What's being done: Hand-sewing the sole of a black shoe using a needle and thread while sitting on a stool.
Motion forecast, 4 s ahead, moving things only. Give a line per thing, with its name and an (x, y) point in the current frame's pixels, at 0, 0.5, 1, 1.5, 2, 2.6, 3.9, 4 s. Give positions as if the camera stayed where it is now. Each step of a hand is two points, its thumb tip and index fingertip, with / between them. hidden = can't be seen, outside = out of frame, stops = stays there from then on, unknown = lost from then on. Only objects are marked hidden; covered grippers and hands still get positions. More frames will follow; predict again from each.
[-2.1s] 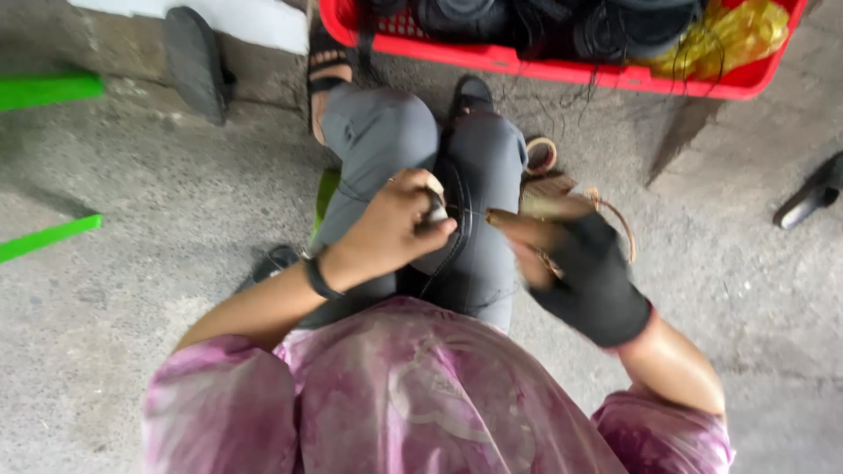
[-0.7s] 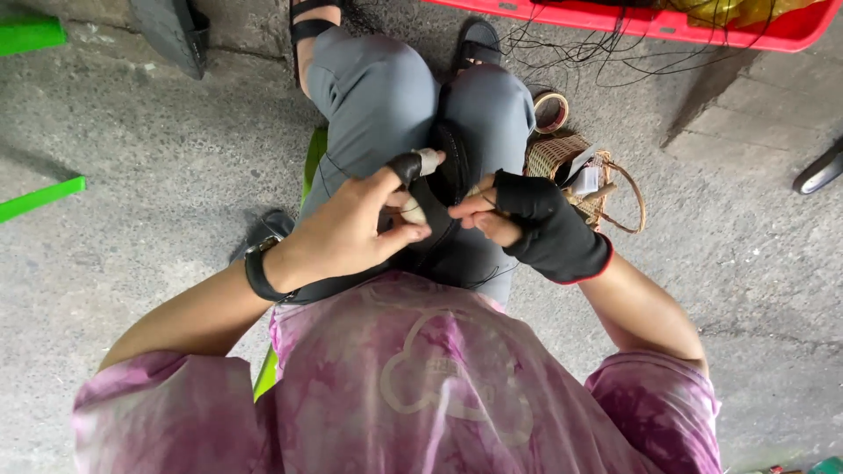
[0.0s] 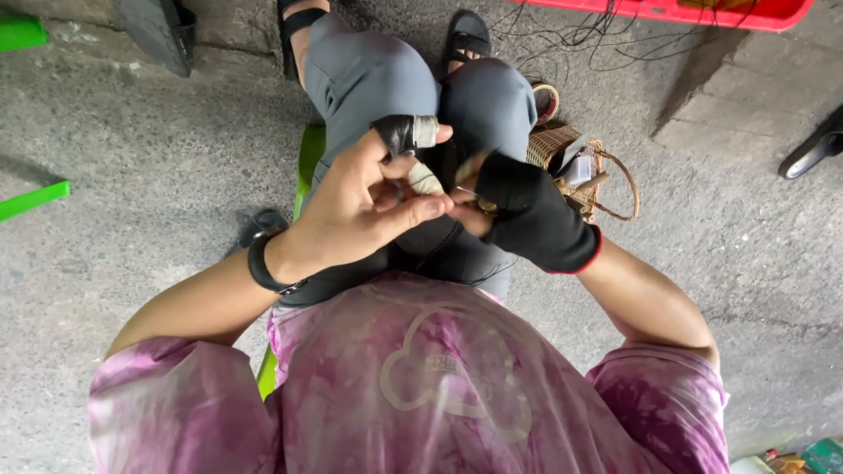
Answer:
black shoe: (432, 198) (432, 198) (432, 198) (432, 198) (433, 200) (428, 220) (428, 197) (428, 197)
sewing awl needle: (477, 198) (686, 146) (488, 211) (478, 194) (481, 188) (480, 193) (491, 201) (503, 201)
black thread: (441, 188) (491, 181) (432, 183) (373, 165) (346, 154) (346, 154) (448, 214) (447, 212)
left hand: (447, 208)/(441, 144) (303, 142)/(296, 110) (422, 130)/(423, 153) (187, 118)/(185, 111) (470, 212)/(449, 169) (471, 214)/(436, 188) (439, 226)/(435, 144) (424, 231)/(421, 157)
right hand: (452, 200)/(447, 188) (683, 170)/(673, 159) (498, 175)/(450, 168) (543, 195)/(473, 179) (531, 200)/(471, 172) (499, 200)/(481, 176) (461, 227)/(458, 208) (467, 230)/(472, 211)

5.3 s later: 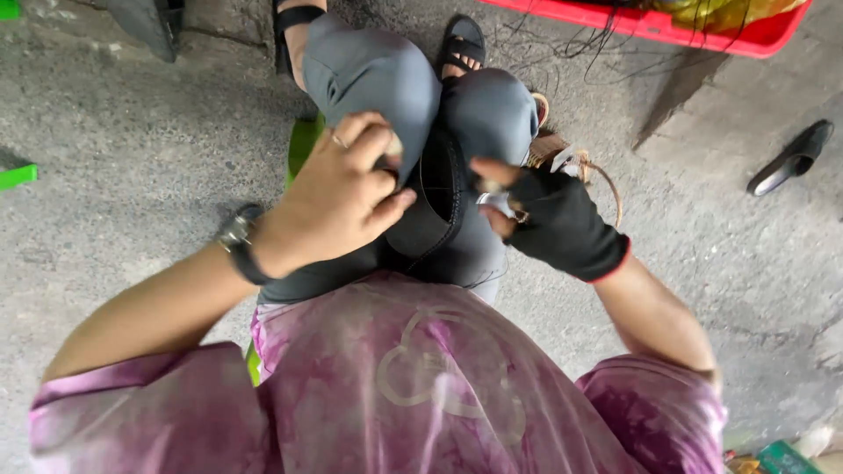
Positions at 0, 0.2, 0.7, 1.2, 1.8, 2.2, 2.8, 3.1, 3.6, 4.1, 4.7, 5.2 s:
black shoe: (429, 198) (429, 198) (429, 198) (429, 198) (425, 227) (434, 253) (440, 223) (440, 208) stops
sewing awl needle: (495, 199) (484, 215) (509, 225) (471, 201) (462, 200) (487, 255) (465, 226) (490, 243) (491, 259) (482, 243) (473, 226) (467, 209)
black thread: (435, 187) (450, 178) (466, 202) (379, 189) (331, 182) (331, 182) (342, 195) (360, 190) (442, 242) (389, 180) (428, 191) (379, 176)
left hand: (409, 194)/(381, 202) (433, 180)/(413, 210) (470, 213)/(452, 179) (312, 180)/(305, 170) (469, 229)/(438, 190) (468, 275)/(453, 257) (440, 238)/(439, 232) (469, 252)/(453, 233) (459, 252)/(439, 223) (226, 99)/(214, 119) (426, 156)/(423, 179) (448, 209)/(429, 185)
right hand: (492, 205)/(506, 200) (480, 181)/(457, 165) (481, 214)/(473, 196) (536, 207)/(470, 187) (490, 213)/(462, 187) (478, 263)/(478, 235) (469, 239)/(466, 216) (496, 250)/(497, 253) (463, 257)/(456, 241) (733, 251)/(726, 258) (495, 200)/(453, 185) (497, 219)/(462, 194)

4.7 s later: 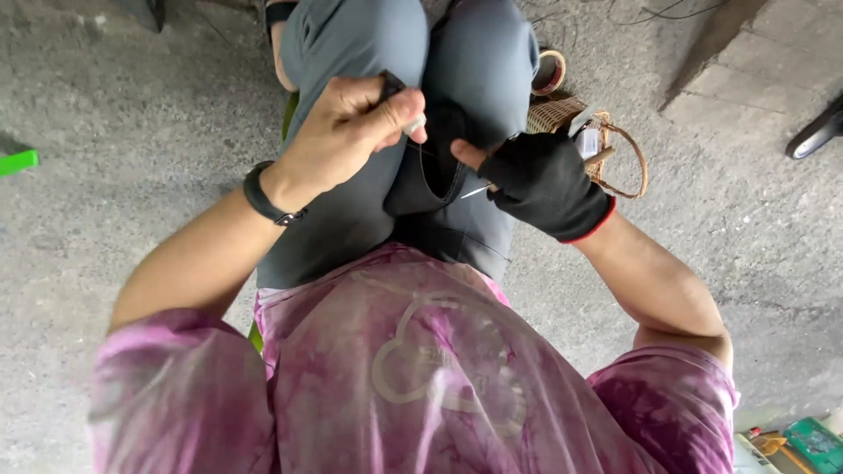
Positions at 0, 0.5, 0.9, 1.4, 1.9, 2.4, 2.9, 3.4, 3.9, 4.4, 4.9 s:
black shoe: (429, 163) (429, 163) (442, 151) (422, 142) (432, 153) (432, 153) (432, 153) (432, 153) (431, 155) (419, 166) (433, 161)
sewing awl needle: (479, 191) (472, 169) (475, 161) (463, 165) (489, 177) (501, 201) (464, 190) (465, 193) (466, 195) (509, 176) (472, 163)
black thread: (428, 151) (371, 134) (331, 120) (331, 120) (335, 162) (429, 181) (441, 183) (392, 141) (445, 177) (376, 137) (331, 115)
left hand: (421, 104)/(420, 134) (449, 169)/(427, 141) (458, 183)/(429, 150) (456, 195)/(416, 180) (471, 186)/(460, 158) (436, 195)/(428, 168) (450, 191)/(437, 157) (336, 129)/(310, 131) (449, 191)/(424, 168) (281, 66)/(268, 70) (453, 186)/(424, 155)
right hand: (505, 161)/(456, 143) (507, 180)/(466, 151) (512, 189)/(472, 148) (473, 179)/(472, 150) (523, 188)/(505, 166) (466, 201)/(458, 179) (447, 185)/(445, 170) (615, 163)/(632, 137) (483, 164)/(444, 138) (501, 184)/(490, 162) (528, 182)/(467, 149)

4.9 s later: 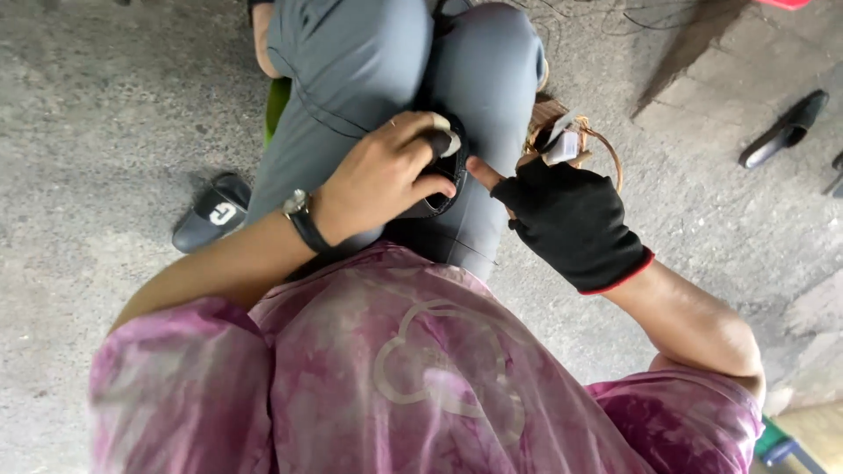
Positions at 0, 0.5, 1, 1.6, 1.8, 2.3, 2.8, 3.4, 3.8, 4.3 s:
sewing awl needle: (474, 171) (468, 168) (468, 170) (499, 208) (473, 200) (476, 198) (478, 197) (482, 171) (469, 171) (462, 180)
black thread: (332, 118) (332, 118) (340, 125) (447, 194) (452, 195) (374, 135) (451, 174) (363, 137) (317, 137) (317, 137)
left hand: (454, 193)/(426, 161) (472, 185)/(439, 153) (447, 185)/(443, 154) (466, 204)/(453, 175) (460, 212)/(462, 147) (250, 74)/(245, 25) (450, 192)/(426, 171) (208, 40)/(196, 45) (453, 190)/(424, 163) (452, 191)/(416, 175)
right hand: (528, 191)/(472, 158) (486, 179)/(478, 147) (480, 185)/(474, 154) (470, 204)/(463, 193) (464, 200)/(447, 187) (755, 149)/(722, 152) (471, 167)/(451, 150) (515, 195)/(487, 168) (516, 182)/(460, 156) (482, 187)/(464, 152)

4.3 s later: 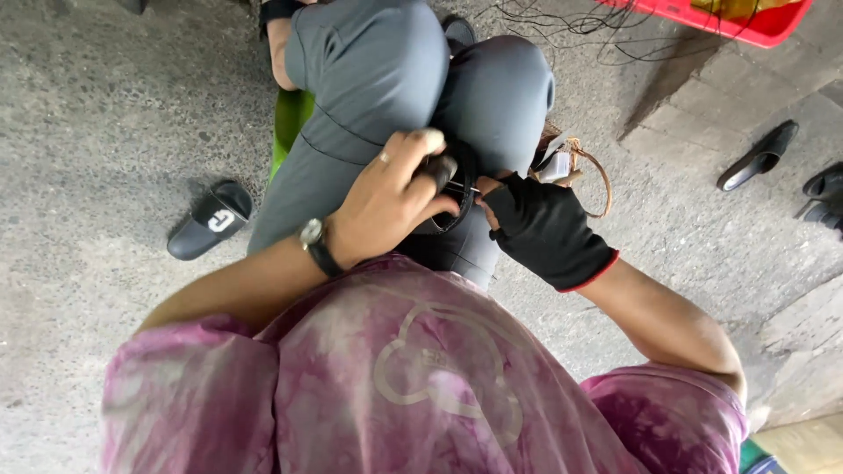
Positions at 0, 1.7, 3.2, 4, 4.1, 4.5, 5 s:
sewing awl needle: (472, 190) hidden (480, 181) (486, 182) (498, 191) (507, 208) (521, 195)
black thread: (336, 142) (394, 156) (333, 139) (341, 146) (346, 137) (348, 139) (457, 177)
left hand: (462, 199)/(428, 183) (264, 80)/(241, 52) (461, 206)/(451, 159) (457, 192)/(456, 167) (476, 199)/(467, 165) (474, 203)/(457, 154) (453, 179)/(404, 159)
right hand: (491, 196)/(475, 163) (754, 143)/(759, 144) (536, 189)/(480, 167) (494, 196)/(489, 169) (523, 195)/(486, 171) (497, 212)/(490, 195) (513, 188)/(515, 194)

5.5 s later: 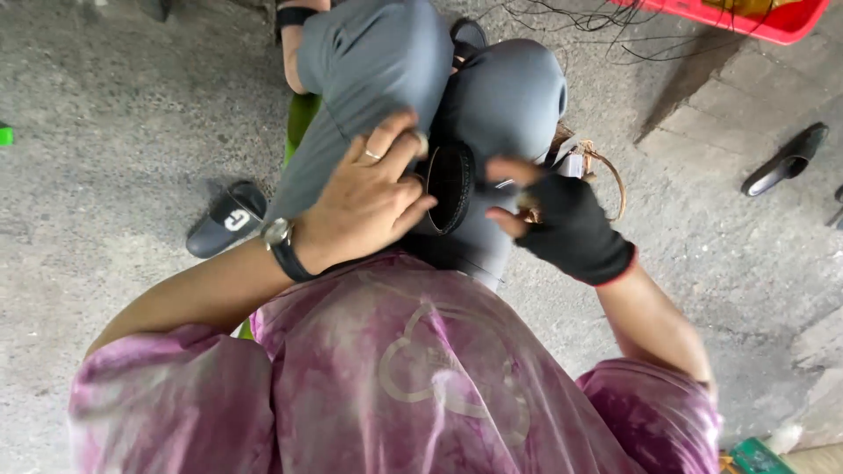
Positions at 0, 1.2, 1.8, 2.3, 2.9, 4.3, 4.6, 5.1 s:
black shoe: (443, 188) (443, 188) (453, 191) (419, 217) (442, 216) (436, 218) (439, 255) (437, 235)
sewing awl needle: (511, 186) (473, 178) (483, 183) (479, 260) (503, 265) (479, 247) (475, 262) (493, 288)
black thread: (441, 178) (331, 140) (340, 168) (340, 168) (340, 168) (340, 168) (447, 279) (353, 199)
left hand: (429, 200)/(398, 196) (397, 162)/(401, 132) (476, 215)/(454, 173) (466, 272)/(463, 250) (475, 257)/(468, 227) (472, 266)/(440, 252) (465, 313)/(461, 302) (478, 293)/(478, 269)
right hand: (498, 204)/(526, 208) (538, 184)/(475, 164) (510, 212)/(491, 176) (485, 272)/(484, 248) (519, 283)/(505, 261) (478, 256)/(481, 232) (473, 272)/(487, 251) (505, 300)/(501, 278)

